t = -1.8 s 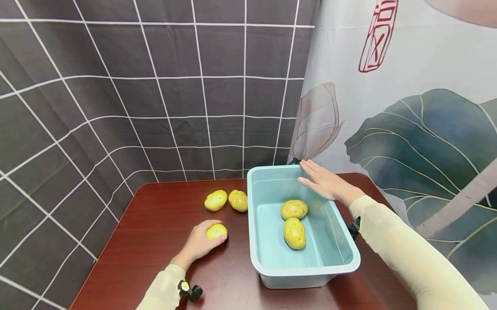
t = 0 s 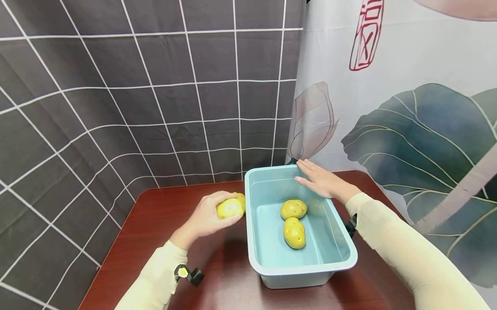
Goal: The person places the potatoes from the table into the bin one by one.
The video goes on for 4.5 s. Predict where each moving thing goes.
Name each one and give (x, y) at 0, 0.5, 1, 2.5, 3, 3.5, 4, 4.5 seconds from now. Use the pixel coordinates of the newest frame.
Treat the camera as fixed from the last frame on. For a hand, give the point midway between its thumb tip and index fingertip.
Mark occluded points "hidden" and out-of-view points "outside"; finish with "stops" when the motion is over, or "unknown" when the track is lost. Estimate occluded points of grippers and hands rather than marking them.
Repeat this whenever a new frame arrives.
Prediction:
yellow potato: (230, 208) (246, 199) (264, 193) (288, 198) (283, 206) (275, 216) stops
left hand: (242, 208) (257, 200) (276, 194) (298, 197) (294, 205) (295, 204) unknown

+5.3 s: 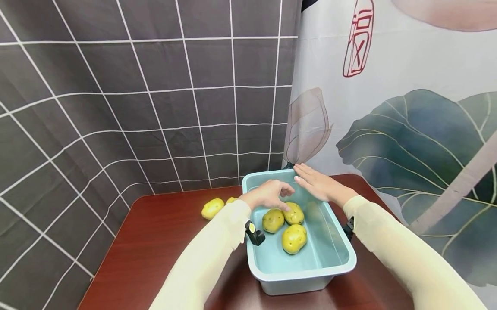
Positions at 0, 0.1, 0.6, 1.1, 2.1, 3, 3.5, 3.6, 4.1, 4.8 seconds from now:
yellow potato: (213, 208) (213, 208) (213, 208) (213, 208) (213, 208) (216, 205) (215, 207) (214, 207) (212, 213) (209, 222)
left hand: (295, 202) (295, 202) (283, 195) (253, 191) (215, 203) (221, 206) (219, 208) (219, 208) (217, 214) (215, 223)

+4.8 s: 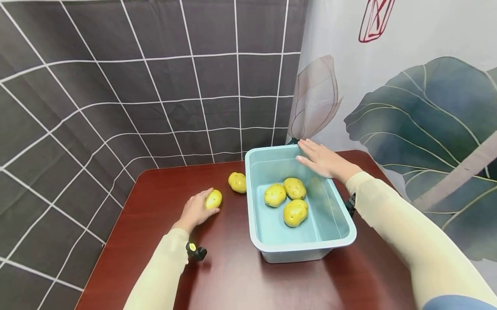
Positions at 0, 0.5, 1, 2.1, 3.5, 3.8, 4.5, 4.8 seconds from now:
yellow potato: (213, 200) (213, 201) (213, 201) (218, 202) (225, 189) (230, 184) (262, 173) (272, 177)
left hand: (218, 199) (218, 200) (219, 200) (225, 202) (235, 188) (241, 183) (272, 175) (282, 178)

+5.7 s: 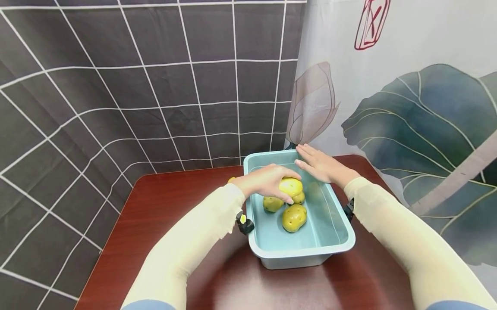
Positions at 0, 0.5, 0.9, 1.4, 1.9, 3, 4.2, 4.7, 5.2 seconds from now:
yellow potato: (290, 188) (299, 197) (295, 202) (272, 220) stops
yellow potato: (231, 180) (231, 180) (231, 180) (231, 180) (231, 180) (231, 180) (236, 190) (235, 191) (223, 196)
left hand: (301, 192) (311, 200) (304, 208) (304, 206) (305, 204) (264, 174) (243, 183) (242, 184) (228, 191)

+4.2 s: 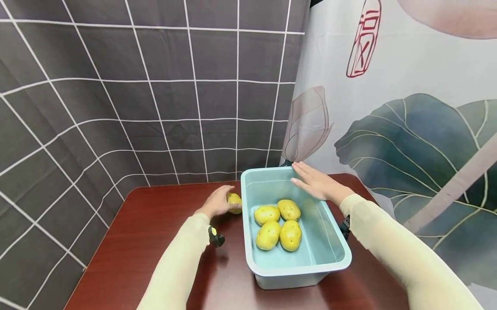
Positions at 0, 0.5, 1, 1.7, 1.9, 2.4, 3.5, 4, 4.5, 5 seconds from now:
yellow potato: (234, 202) (232, 203) (220, 209) (213, 222) (211, 222) (215, 221) (214, 215) (221, 206) (241, 197) (265, 197)
left hand: (240, 197) (238, 198) (224, 204) (215, 220) (212, 223) (221, 222) (222, 214) (229, 205) (251, 196) (275, 198)

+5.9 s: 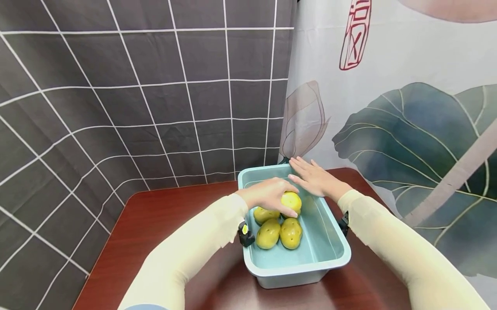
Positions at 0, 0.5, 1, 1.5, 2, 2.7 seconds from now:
yellow potato: (290, 204) (292, 207) (289, 212) (287, 212) (285, 212) (282, 212)
left hand: (302, 204) (302, 210) (298, 217) (299, 214) (297, 210) (282, 197)

